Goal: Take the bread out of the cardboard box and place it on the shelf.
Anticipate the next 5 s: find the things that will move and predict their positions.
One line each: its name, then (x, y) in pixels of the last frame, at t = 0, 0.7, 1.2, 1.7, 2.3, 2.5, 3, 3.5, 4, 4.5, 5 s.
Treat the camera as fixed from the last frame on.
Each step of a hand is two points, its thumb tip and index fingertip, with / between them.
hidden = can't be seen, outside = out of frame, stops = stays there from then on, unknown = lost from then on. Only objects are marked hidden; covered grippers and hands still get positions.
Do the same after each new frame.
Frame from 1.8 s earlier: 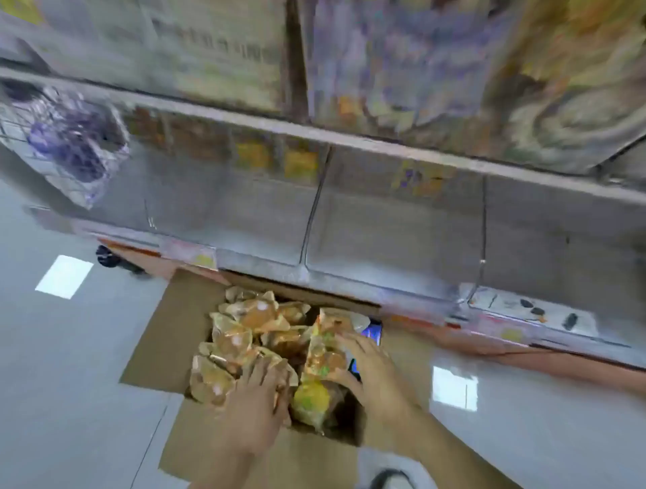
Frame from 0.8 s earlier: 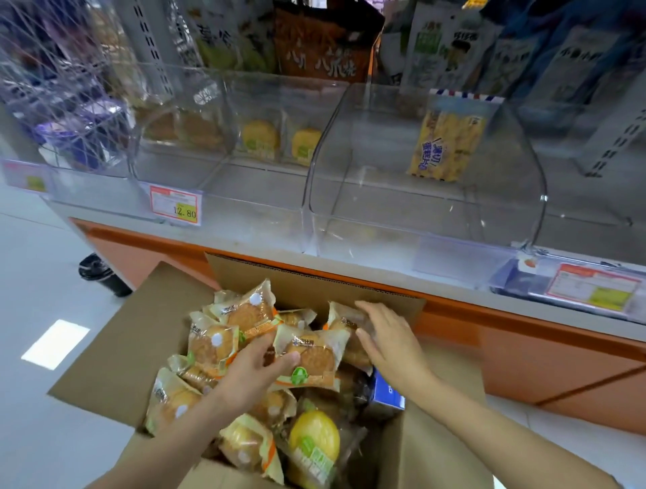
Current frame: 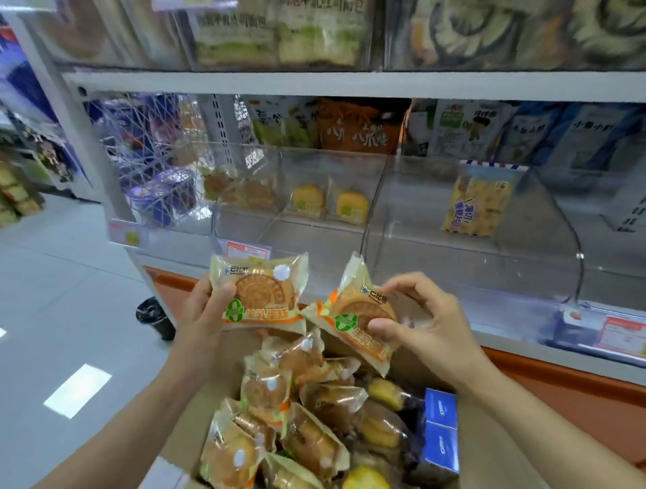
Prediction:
wrapped round bread: (259, 293) (113, 191) (115, 193) (129, 192) (202, 205) (192, 199) stops
wrapped round bread: (358, 317) (201, 170) (214, 184) stops
wrapped round bread: hidden hidden hidden hidden hidden hidden (266, 392) (238, 357) (205, 314) (90, 223) (97, 214)
wrapped round bread: hidden hidden hidden hidden hidden hidden hidden (247, 365) (261, 355) (130, 185) (163, 188)
left hand: (248, 285)/(250, 277) (96, 183)/(104, 181) (94, 190)/(107, 181) (97, 186)/(110, 172) (137, 233)/(156, 215) (138, 254)/(152, 226) (192, 394)/(202, 386) (217, 360)/(230, 333) (185, 319)/(185, 296) (61, 226)/(55, 215) (64, 217)/(63, 203)
right hand: (366, 323)/(380, 291) (193, 166)/(200, 150) (207, 194)/(213, 189) (141, 185)/(142, 174) (206, 201)/(209, 190) (167, 183)/(174, 170) (243, 388)/(261, 359) (252, 335)/(255, 320) (265, 355)/(280, 337) (144, 187)/(165, 161) (160, 186)/(173, 167)

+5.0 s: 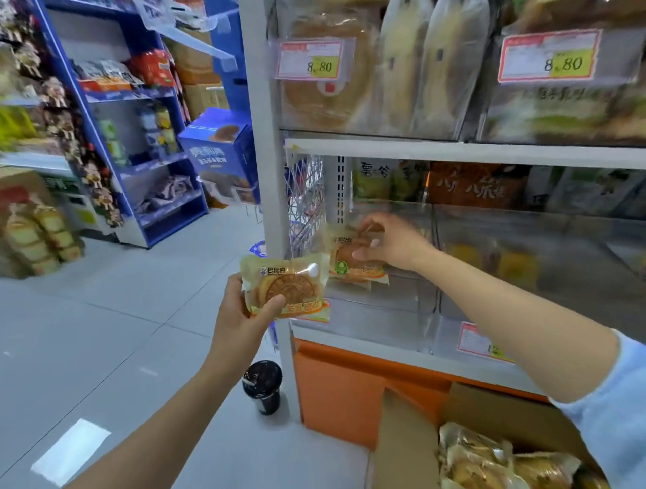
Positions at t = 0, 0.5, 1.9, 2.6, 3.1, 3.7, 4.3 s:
wrapped round bread: (287, 287) (299, 279) (323, 290) (323, 290) (323, 290) hidden hidden
wrapped round bread: (355, 255) (338, 246) (332, 270) (332, 270) (332, 270) hidden hidden
wrapped round bread: hidden hidden (441, 468) (462, 458) (397, 406) (279, 316) (245, 298)
wrapped round bread: hidden hidden outside outside outside (399, 282) (324, 257)
left hand: (284, 298)/(271, 279) (278, 286)/(274, 264) outside/(404, 478) (463, 477)/(456, 419) (400, 411)/(395, 388) (280, 316)/(279, 304) (245, 299)/(244, 282)
right hand: (350, 253)/(358, 231) (338, 255)/(341, 248) (445, 444)/(439, 438) (472, 447)/(471, 440) outside/(469, 487) (419, 273)/(419, 267) (314, 278)/(317, 274)

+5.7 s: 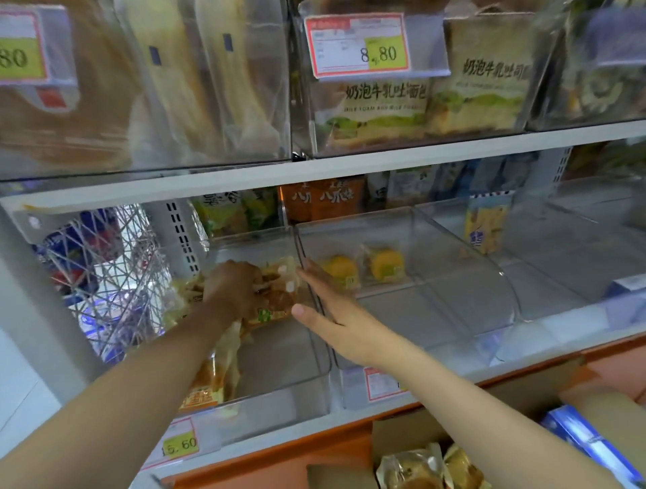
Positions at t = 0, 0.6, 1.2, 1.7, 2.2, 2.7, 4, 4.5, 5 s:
wrapped round bread: (271, 297) (273, 319) stops
wrapped round bread: (410, 471) (410, 471) outside outside outside (207, 334) (269, 334) stops
wrapped round bread: outside outside outside outside outside (372, 320) (325, 272) (257, 301) (270, 321)
left hand: (270, 295)/(257, 278) (336, 395)/(342, 391) outside outside outside/(335, 477) (208, 322)/(177, 304) (263, 264)/(266, 273) (270, 299)/(260, 278) (280, 323)/(257, 302)
right hand: (295, 305)/(294, 266) (390, 364)/(378, 370) outside/(410, 463) outside/(431, 475) outside (408, 315)/(397, 280) (356, 252)/(350, 255) (294, 291)/(297, 262) (297, 290)/(295, 267)

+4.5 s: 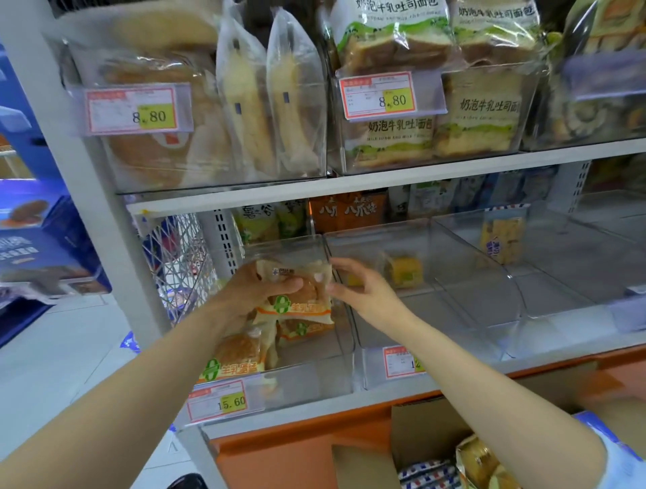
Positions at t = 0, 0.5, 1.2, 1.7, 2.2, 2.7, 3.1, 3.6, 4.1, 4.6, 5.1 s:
wrapped round bread: (295, 290) (303, 311) (304, 336) stops
left hand: (306, 289)/(296, 274) (312, 312)/(292, 296) (250, 340)/(252, 334) (228, 367)/(241, 351) (235, 372)/(249, 362) (246, 358)/(254, 343) (241, 357)/(253, 350) (254, 381)/(259, 365) outside outside outside/(420, 482)
right hand: (325, 284)/(327, 261) (327, 283)/(325, 266) (285, 280)/(276, 271) (244, 310)/(246, 321) (247, 323)/(248, 325) (251, 310)/(246, 305) (243, 325)/(242, 322) (255, 306)/(245, 302) outside outside outside

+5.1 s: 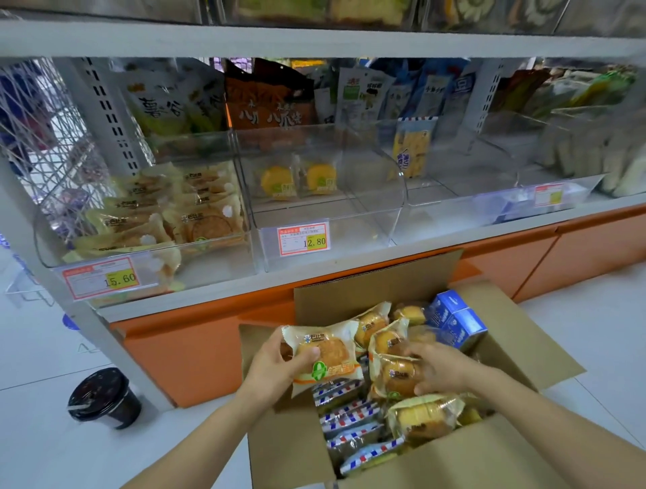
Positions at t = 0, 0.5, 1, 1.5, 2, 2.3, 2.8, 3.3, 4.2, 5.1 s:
wrapped round bread: (323, 353) (186, 223) (194, 207) (212, 227) (201, 226) stops
wrapped round bread: (398, 376) (343, 233) (266, 163) (260, 177) (254, 175) (193, 189) (212, 240) (211, 239) (209, 255) (209, 255)
left hand: (318, 349)/(308, 338) (167, 230)/(149, 200) (199, 207)/(177, 185) (206, 237)/(207, 215) (189, 168)/(196, 170) (192, 181)/(193, 156) (216, 231)/(213, 224) (164, 222)/(182, 215) (158, 204)/(172, 188) (141, 238)/(152, 256)
right hand: (412, 391)/(399, 355) (360, 242)/(354, 210) (282, 164)/(289, 155) (278, 174)/(280, 165) (268, 170)/(270, 156) (210, 185)/(208, 149) (221, 207)/(219, 198) (203, 210)/(197, 196) (199, 221)/(203, 211) (178, 227)/(178, 215)

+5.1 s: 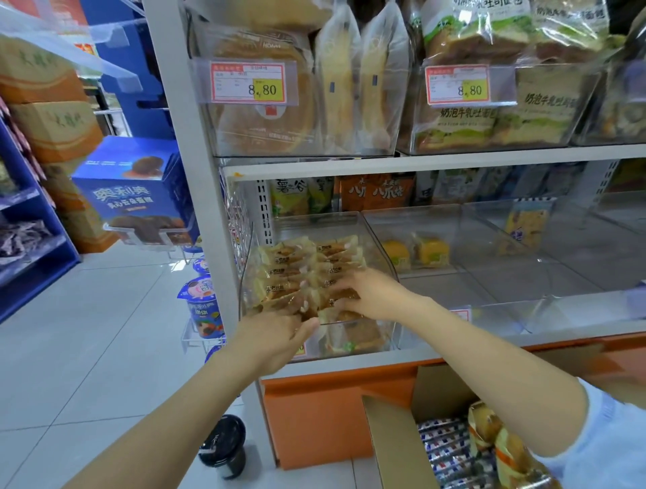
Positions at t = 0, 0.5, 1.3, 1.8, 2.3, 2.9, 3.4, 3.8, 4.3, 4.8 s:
wrapped round bread: (515, 456) (513, 454) (460, 435) (417, 418) (279, 325) (260, 308) (260, 310) (262, 305) (330, 225) (331, 228)
wrapped round bread: (485, 423) (485, 423) (504, 419) (481, 424) (390, 289) (315, 262) (278, 239) stops
left hand: (318, 315)/(306, 325) outside/(419, 464) (491, 442)/(473, 408) (434, 426)/(413, 392) (278, 338)/(256, 310) (246, 319)/(226, 287) (246, 316)/(228, 289) (258, 309)/(232, 287) (304, 330)/(305, 294) (308, 342)/(311, 311)
right hand: (333, 302)/(328, 289) (493, 424)/(474, 398) (497, 397)/(482, 407) (484, 433)/(480, 404) (399, 284)/(396, 263) (314, 264)/(310, 232) (284, 238)/(290, 217) (276, 215)/(273, 205) (330, 226)/(329, 208) (331, 225)/(333, 213)

